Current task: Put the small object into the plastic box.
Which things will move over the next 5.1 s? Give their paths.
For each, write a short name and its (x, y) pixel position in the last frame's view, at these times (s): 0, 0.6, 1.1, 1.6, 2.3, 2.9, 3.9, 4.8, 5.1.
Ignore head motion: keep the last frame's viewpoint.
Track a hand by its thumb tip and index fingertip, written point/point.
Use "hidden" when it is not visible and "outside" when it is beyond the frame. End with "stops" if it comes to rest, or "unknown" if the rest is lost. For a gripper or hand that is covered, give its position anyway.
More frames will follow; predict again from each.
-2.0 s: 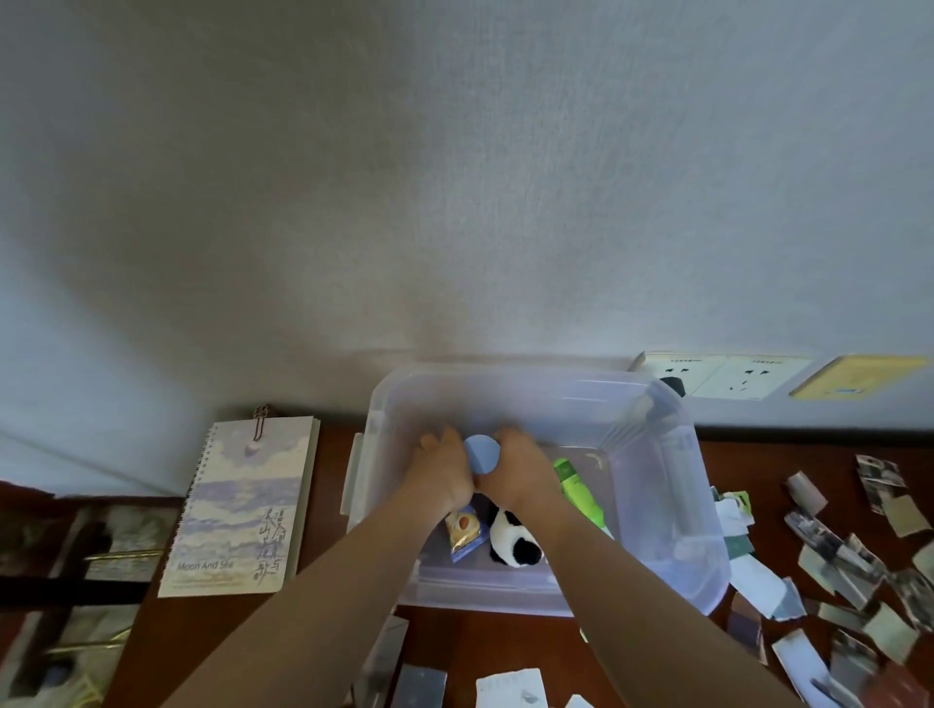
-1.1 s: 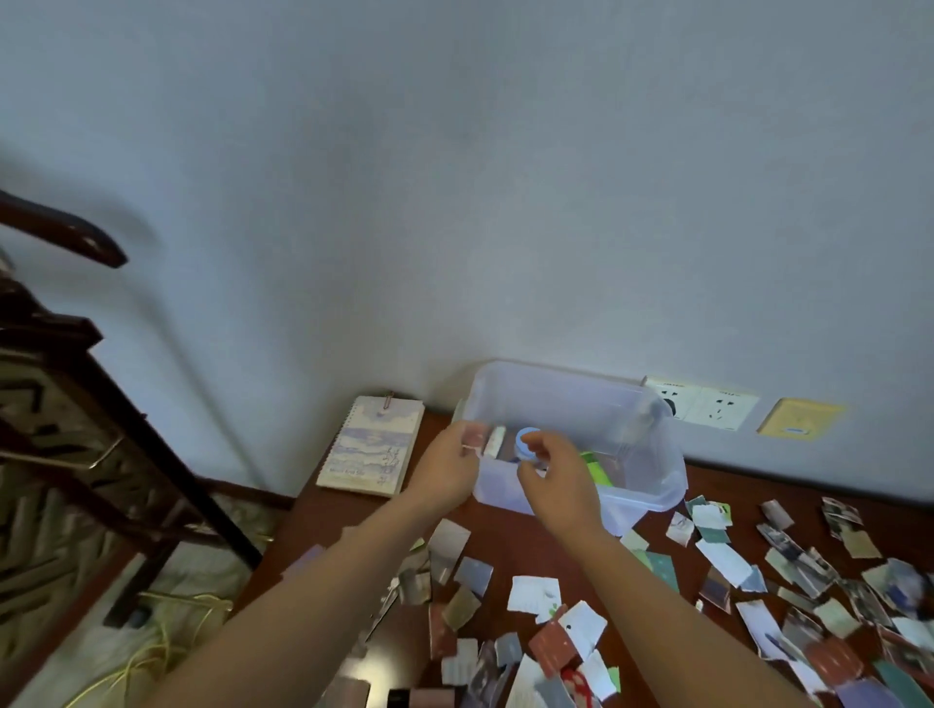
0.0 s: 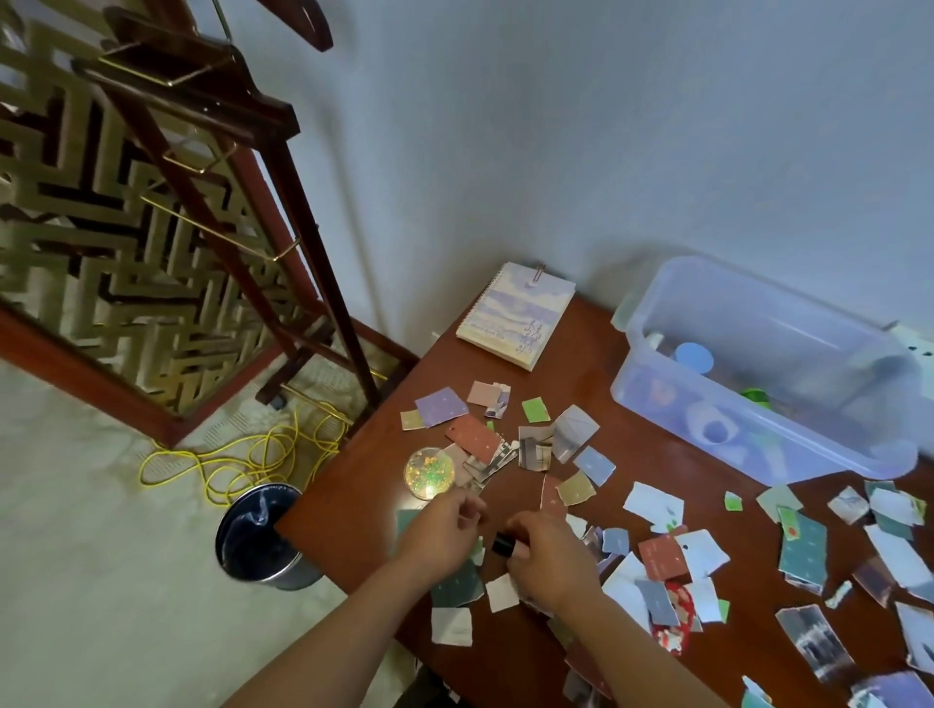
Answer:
pink tube with black cap: (511, 547) (491, 489) (489, 479) (544, 446) (794, 383) (797, 386) hidden (793, 412) (793, 412)
round clear yellowish container: (429, 472) (434, 457) (430, 458) (495, 441) (767, 364) (757, 342) hidden (734, 378) (734, 378)
left hand: (475, 517)/(486, 510) (450, 480)/(446, 447) (445, 485)/(433, 440) (489, 425)/(495, 417) (734, 341)/(742, 334) (719, 355)/(724, 334) (774, 354)/(780, 355) (664, 559)/(685, 554) (631, 593)/(659, 583)
right hand: (513, 548)/(499, 528) (484, 486)/(481, 478) (481, 475)/(478, 467) (548, 446)/(533, 431) (802, 395)/(784, 376) (801, 397)/(803, 389) (817, 391)/(809, 367) (701, 580)/(715, 557) (663, 605)/(691, 579)

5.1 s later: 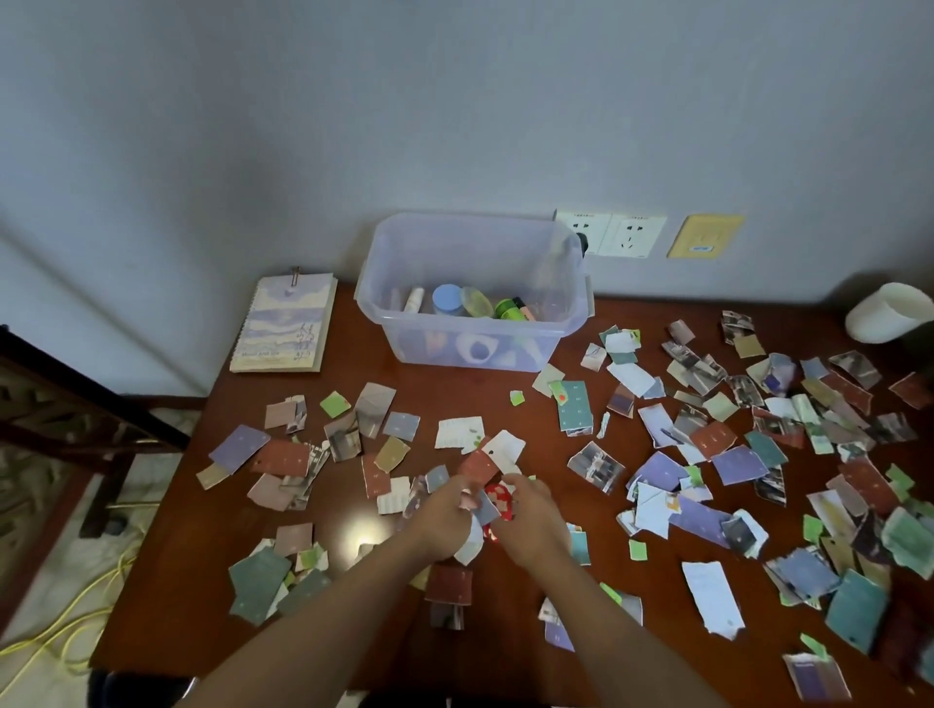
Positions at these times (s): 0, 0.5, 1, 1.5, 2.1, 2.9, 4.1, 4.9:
red patterned oval item: (499, 504) (503, 499) (523, 494) (584, 509) (721, 605) (874, 594) (805, 496) (547, 312)
long dark red case: (900, 631) (900, 631) (900, 631) (900, 631) (900, 631) (897, 637) (830, 497) (600, 323)
left hand: (460, 513)/(481, 492) (466, 508)/(485, 496) (516, 486)/(508, 482) (587, 498)/(580, 501) (732, 596)/(714, 578) (879, 585)/(856, 576) (796, 490)/(797, 501) (532, 309)/(534, 310)
right hand: (485, 508)/(503, 475) (492, 514)/(511, 470) (510, 499)/(524, 496) (621, 544)/(618, 528) (788, 669)/(791, 641) (907, 630)/outside (836, 506)/(840, 461) (591, 319)/(604, 273)

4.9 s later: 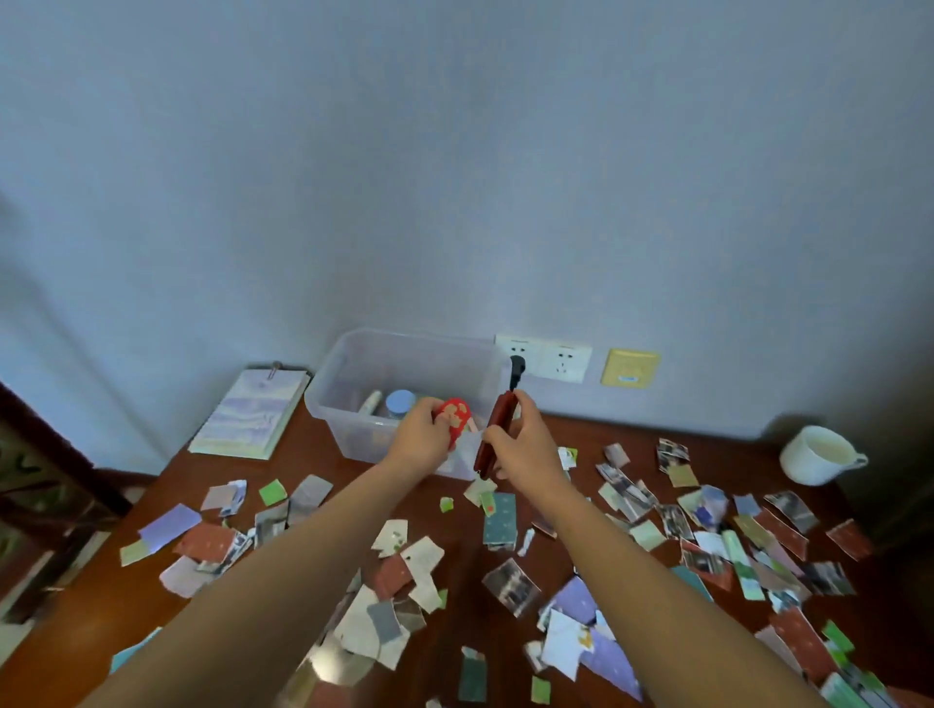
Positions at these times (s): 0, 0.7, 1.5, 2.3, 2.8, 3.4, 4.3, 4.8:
long dark red case: (496, 432) (452, 409) (446, 419) hidden hidden hidden hidden hidden
green and white sachet: outside outside outside outside outside (833, 700) outside (728, 590)
left hand: (441, 414)/(446, 415) (438, 419)/(441, 425) (434, 382)/(440, 375) (584, 516)/(597, 516) (718, 613)/(723, 609) (814, 684)/(816, 679) (813, 672)/(803, 653) (730, 570)/(726, 560)
right hand: (483, 426)/(503, 389) (449, 422)/(455, 402) (457, 408)/(448, 414) (639, 542)/(624, 525) (781, 651)/(764, 628) outside/(860, 675) outside/(825, 678) (764, 562)/(757, 565)

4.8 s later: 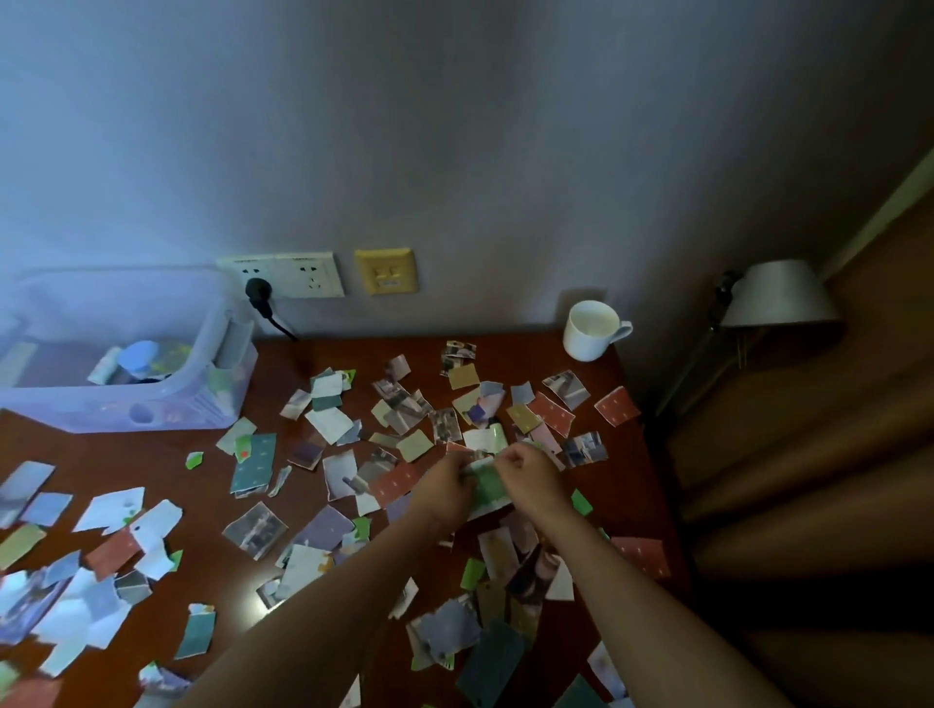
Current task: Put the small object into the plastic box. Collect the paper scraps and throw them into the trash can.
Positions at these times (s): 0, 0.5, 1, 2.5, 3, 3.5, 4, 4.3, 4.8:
green and white sachet: (486, 486) (456, 459) (437, 453) (61, 343) hidden hidden hidden hidden hidden
pale green tube: (498, 438) (495, 439) (473, 435) (93, 341) hidden hidden hidden hidden hidden
left hand: (468, 472)/(473, 460) (438, 448)/(441, 446) (415, 448)/(418, 440) (15, 351)/(19, 325) (83, 382)/(103, 367) (2, 370)/(2, 331) (58, 524)/(52, 470) (146, 621)/(143, 561) outside/(180, 657)
right hand: (497, 458)/(493, 461) (489, 456)/(502, 420) (471, 451)/(473, 435) (95, 342)/(112, 337) (109, 375)/(104, 378) (86, 364)/(76, 357) (158, 513)/(157, 478) (202, 624)/(215, 572) outside/(215, 654)

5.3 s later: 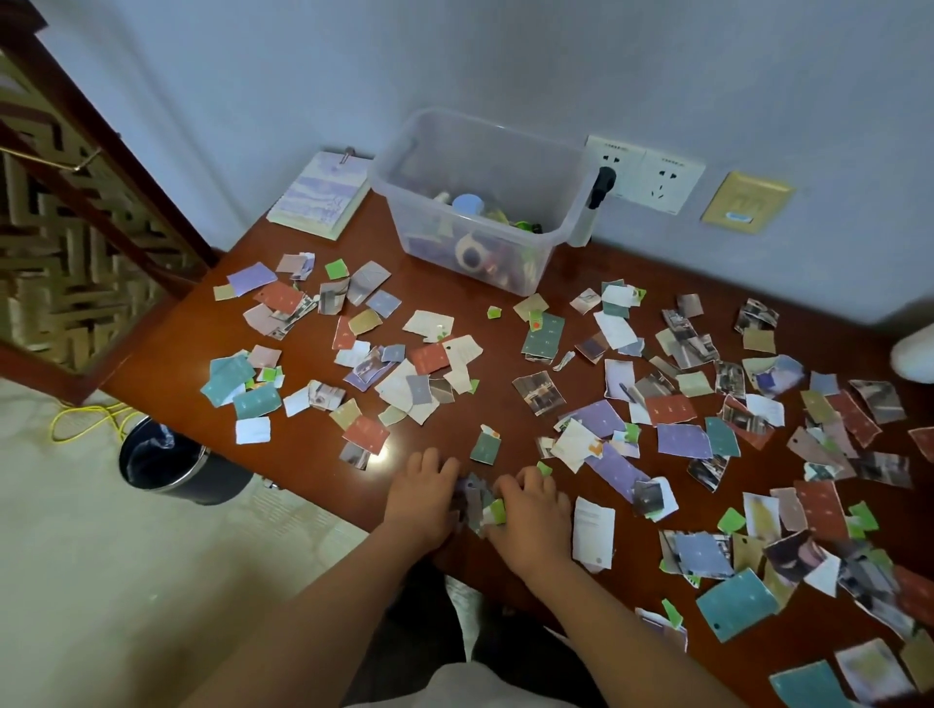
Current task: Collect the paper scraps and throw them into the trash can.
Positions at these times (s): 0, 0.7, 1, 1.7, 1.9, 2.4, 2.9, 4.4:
bunch of purple and gray paper scraps: (468, 501) (459, 481) (457, 470) (442, 488) (448, 495) (452, 504) (453, 483) (480, 429)
bunch of teal and green paper scraps: (495, 512) (503, 473) (528, 479) (510, 511) (504, 501) (503, 515) (539, 488) (533, 511)
gray photo scrap: hidden (501, 509) (501, 503) (492, 493) (494, 492) (491, 507) (529, 475) (526, 578)
left hand: (454, 508)/(454, 464) (443, 480)/(456, 450) (443, 461)/(450, 437) (489, 465)/(450, 480) (464, 518)/(441, 488) (454, 512)/(447, 500) (466, 466)/(473, 456) (491, 453)/(489, 421)
right hand: (484, 518)/(496, 484) (528, 486)/(511, 473) (541, 474)/(526, 469) (506, 492)/(521, 493) (487, 511)/(512, 479) (495, 519)/(508, 499) (518, 481)/(518, 466) (542, 464)/(546, 471)

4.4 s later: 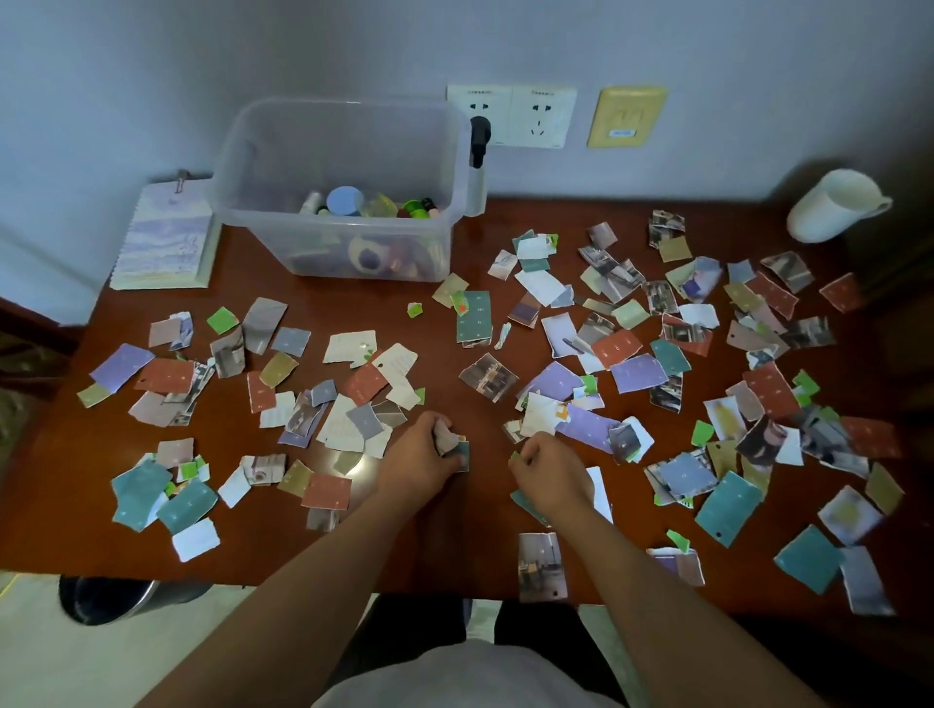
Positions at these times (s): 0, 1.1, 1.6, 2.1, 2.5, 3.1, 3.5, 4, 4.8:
bunch of purple and gray paper scraps: (445, 438) (503, 463) (515, 485) (519, 507) (499, 550) (473, 572) (314, 619) outside outside
bunch of teal and green paper scraps: (525, 499) (587, 532) (614, 518) (613, 526) (580, 571) (572, 556) (400, 551) outside outside
large white paper scrap: (600, 493) (582, 487) (595, 483) (603, 515) (570, 585) (548, 570) (371, 575) outside outside
small teal paper scrap: (460, 457) (514, 464) (527, 466) hidden hidden hidden hidden hidden hidden
gray photo scrap: (541, 566) (541, 566) (541, 566) (541, 566) (538, 570) (521, 558) (337, 540) outside hidden
left hand: (465, 460)/(452, 428) (518, 454)/(519, 457) (531, 469)/(529, 465) (524, 491)/(527, 486) (497, 530)/(497, 529) (471, 559)/(469, 559) (309, 602)/(300, 613) outside outside
right hand: (518, 451)/(525, 457) (571, 483)/(605, 459) (600, 462)/(601, 467) (582, 507)/(583, 523) (530, 552)/(539, 522) (517, 540)/(540, 540) (346, 515)/(351, 545) outside outside

